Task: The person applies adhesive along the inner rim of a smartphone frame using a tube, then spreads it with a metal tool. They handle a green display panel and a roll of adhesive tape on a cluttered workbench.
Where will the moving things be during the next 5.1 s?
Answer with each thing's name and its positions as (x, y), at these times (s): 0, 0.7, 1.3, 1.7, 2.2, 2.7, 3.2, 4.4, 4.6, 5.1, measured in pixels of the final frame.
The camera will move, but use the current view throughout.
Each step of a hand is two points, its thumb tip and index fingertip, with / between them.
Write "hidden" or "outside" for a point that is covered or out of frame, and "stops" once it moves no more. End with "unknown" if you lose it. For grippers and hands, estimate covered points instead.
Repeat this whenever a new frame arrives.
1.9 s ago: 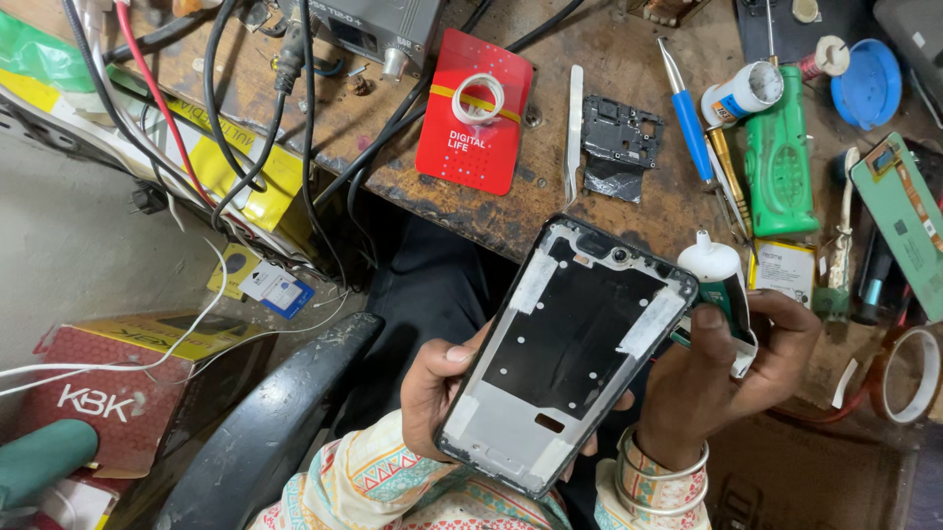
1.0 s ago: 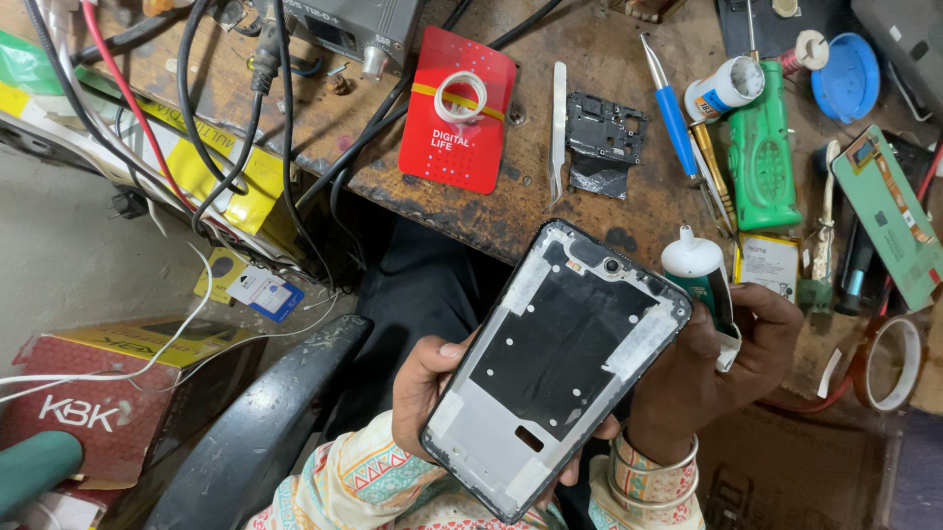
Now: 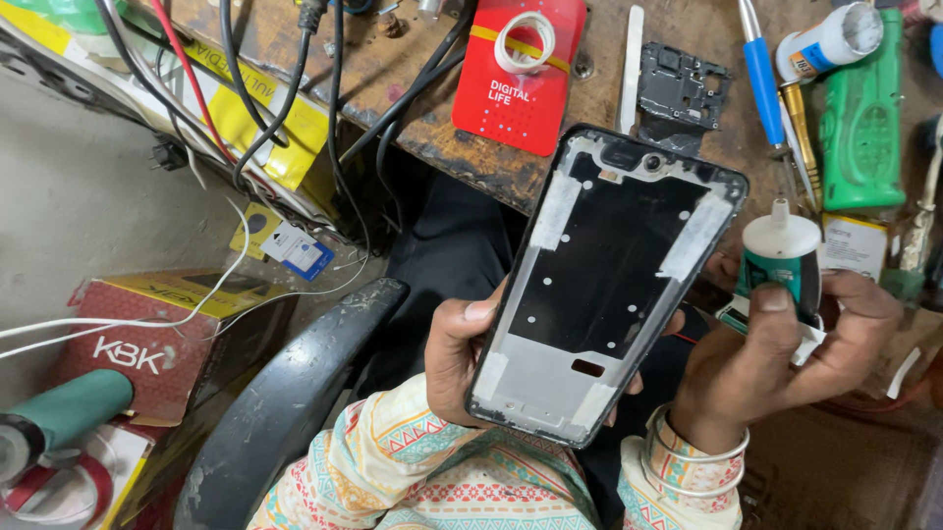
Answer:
smartphone frame: (604, 287) (588, 284) (558, 268) (565, 261) (549, 264) (547, 266) (558, 268) (587, 282) (583, 284) (579, 295)
left hand: (481, 295)/(618, 252) (458, 276)/(617, 298) (463, 251)/(594, 245) (461, 254)/(590, 248) (457, 287)/(584, 269) (461, 302)/(581, 258) (467, 301)/(585, 255) (483, 278)/(610, 284) (478, 276)/(614, 287) (474, 286)/(616, 292)

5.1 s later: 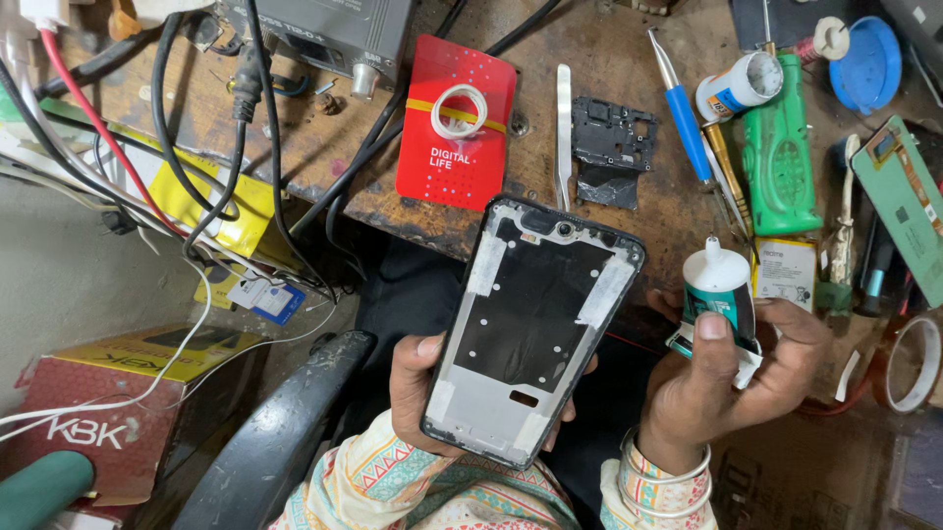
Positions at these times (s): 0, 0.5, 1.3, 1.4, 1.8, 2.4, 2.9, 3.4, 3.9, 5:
smartphone frame: (532, 331) (528, 331) (499, 301) (499, 302) (502, 313) stops
teal and white adhesive tube: (719, 302) (719, 300) (692, 263) (672, 267) (651, 271) (648, 270) stops
left hand: (428, 331)/(568, 325) (427, 330)/(567, 326) (428, 313)/(497, 289) (428, 315)/(495, 294) (433, 326)/(506, 313) (440, 334)/(507, 308) stops
right hand: (719, 321)/(756, 312) (718, 320)/(754, 314) (683, 268)/(726, 244) (663, 272)/(705, 249) (645, 267)/(686, 255) (643, 264)/(684, 253) (641, 265)/(684, 249) (637, 266)/(680, 250) (631, 272)/(675, 254) (640, 270)/(678, 257)

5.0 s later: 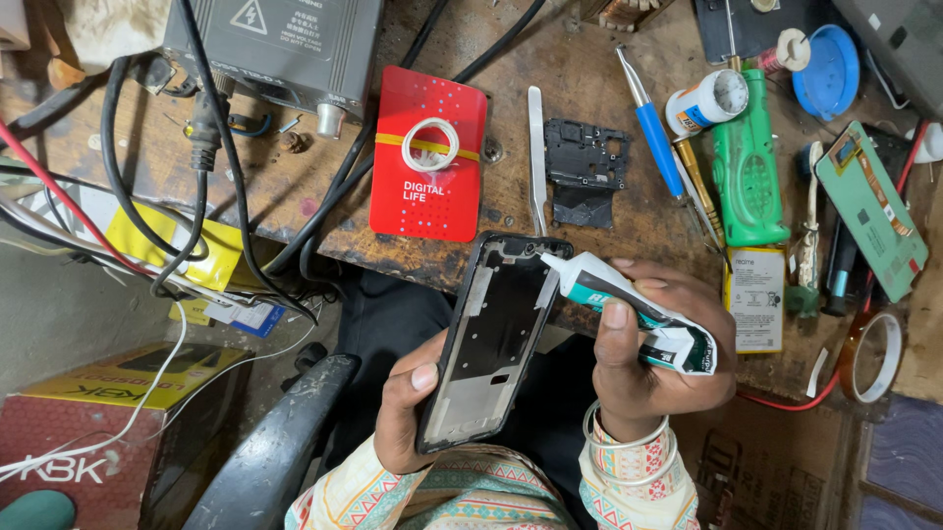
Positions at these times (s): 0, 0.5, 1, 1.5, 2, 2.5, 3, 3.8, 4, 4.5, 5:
smartphone frame: (492, 340) (492, 341) (492, 341) (492, 341) (487, 337) (467, 382) (466, 429) (481, 448) (480, 448) (477, 449) (488, 451)
teal and white adhesive tube: (625, 305) (625, 301) (620, 300) (617, 307) (691, 306) (565, 254) (509, 249) stops
metal tweezers: (536, 159) (536, 159) (536, 159) (536, 159) (536, 159) (536, 159) (536, 159) (512, 126) (541, 83) (762, 287) (688, 477)
left hand: (424, 367)/(494, 331) (424, 369)/(494, 331) (423, 369)/(493, 330) (423, 367)/(491, 330) (412, 358)/(483, 334) (366, 388)/(504, 370) (363, 432)/(495, 403) (376, 433)/(453, 428) (372, 437)/(451, 437) (371, 439)/(445, 436) (379, 441)/(443, 451)
right hand: (620, 302)/(658, 286) (619, 300)/(660, 281) (616, 302)/(656, 281) (610, 306)/(648, 288) (702, 304)/(729, 280) (593, 256)/(620, 254) (546, 191)/(587, 179) (514, 138)/(540, 135) (549, 117)/(567, 124) (740, 342)/(749, 317) (788, 476)/(752, 448)

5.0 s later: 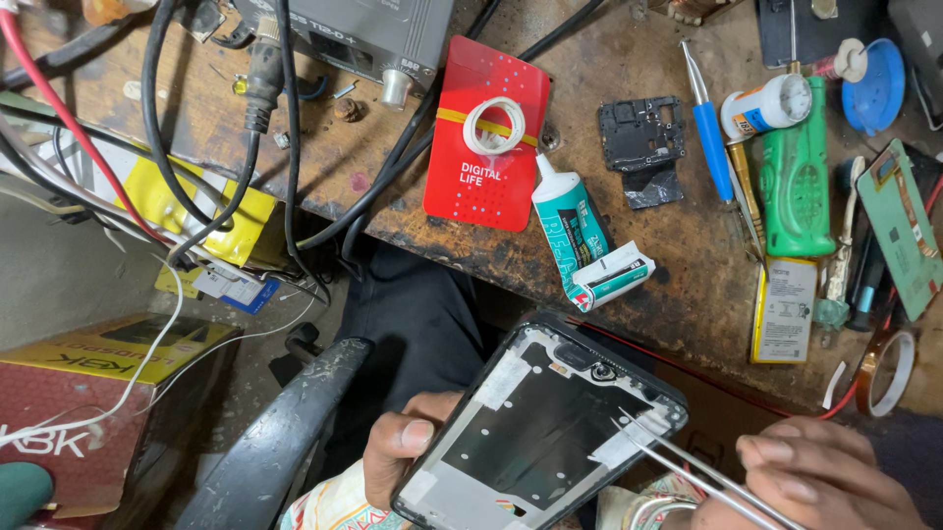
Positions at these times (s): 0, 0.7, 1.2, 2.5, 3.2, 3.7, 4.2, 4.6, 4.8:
smartphone frame: (533, 439) (537, 443) (539, 446) (535, 436) (534, 436) (530, 428) (524, 412) stops
metal tweezers: (707, 474) (726, 464) (728, 462) (703, 467) (700, 453) (700, 475) (870, 419) (745, 327) (783, 389)
left hand: (417, 423)/(488, 437) (418, 429)/(476, 444) (423, 473)/(425, 444) (419, 426)/(495, 439) (411, 445)/(438, 448) (416, 414)/(501, 416) (416, 398)/(506, 378) stops
right hand: (807, 477)/(771, 449) (818, 495)/(762, 453) (796, 489)/(751, 438) (759, 468)/(757, 433) (773, 484)/(740, 437) (782, 474)/(797, 449) (818, 429)/(831, 421) (763, 353)/(789, 362) (784, 426)/(792, 416)

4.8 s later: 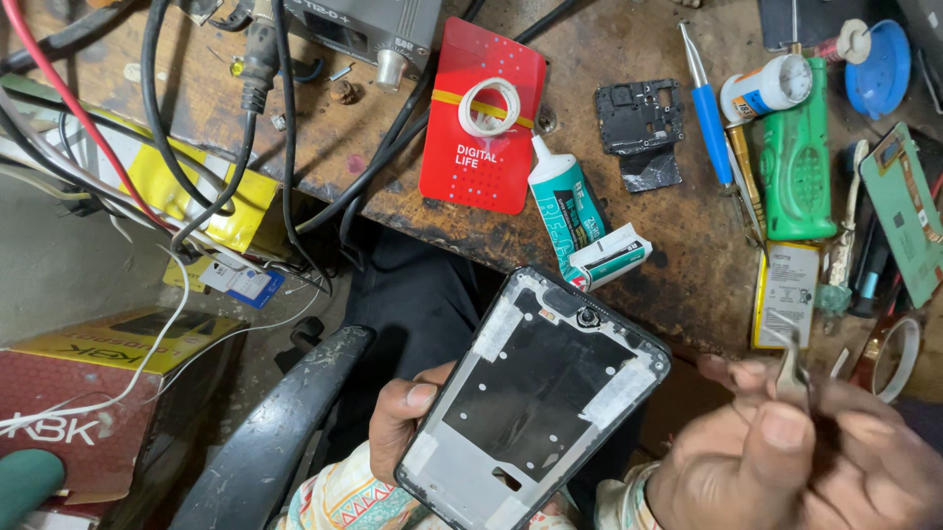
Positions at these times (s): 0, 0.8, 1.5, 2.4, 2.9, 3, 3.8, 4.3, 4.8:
smartphone frame: (530, 408) (546, 406) (494, 387) (629, 328) (625, 357) (687, 388) (824, 384) (764, 242) (766, 232)
teal and white adhesive tube: (573, 213) (573, 213) (573, 213) (573, 213) (573, 213) (573, 213) (600, 195) (702, 134) (702, 134)
metal tweezers: (793, 375) (740, 260) (705, 242) (804, 301) stops
left hand: (424, 385)/(514, 370) (431, 402)/(518, 400) (413, 398)/(524, 353) (640, 421)/(613, 294) (608, 457)/(602, 351) (618, 462)/(616, 354) (663, 299)/(684, 252) (601, 236)/(615, 183) (584, 355)/(561, 365)
right hand: (794, 414)/(802, 405) (743, 288)/(769, 286) (708, 274)/(748, 267) outside/(942, 496) outside outside (746, 457)/outside (674, 298)/outside (865, 406)/outside

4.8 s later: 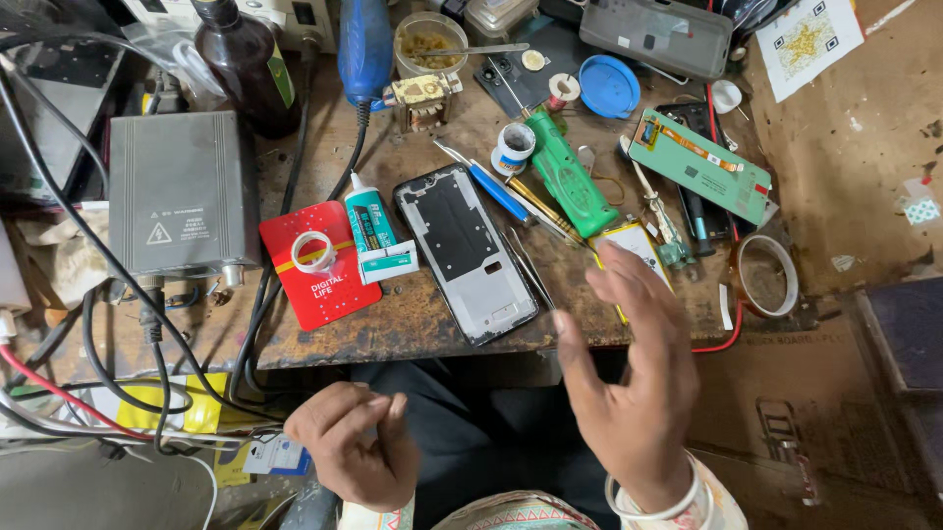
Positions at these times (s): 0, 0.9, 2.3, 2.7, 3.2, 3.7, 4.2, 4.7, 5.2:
green display panel: (700, 165) (689, 168) (549, 429) (501, 470) (487, 456) (469, 438) (439, 445) (399, 429) (388, 418)
small film with red pull tab: (762, 190) hidden hidden (515, 358) (508, 359) (518, 358) (527, 356) hidden hidden
left hand: (401, 388)/(379, 402) (491, 475)/(471, 465) (436, 420)/(519, 403) outside/(504, 419) outside/(458, 419) (447, 519)/(438, 422) outside/(392, 397) (346, 520)/(342, 389) (318, 508)/(350, 386)
right hand: (561, 322)/(619, 266) (711, 222)/(780, 126) (652, 501)/(660, 366) (568, 513)/(554, 361) (463, 432)/(467, 318) (445, 431)/(450, 392) (497, 435)/(506, 414) (507, 435)/(507, 410) (460, 517)/(447, 484)

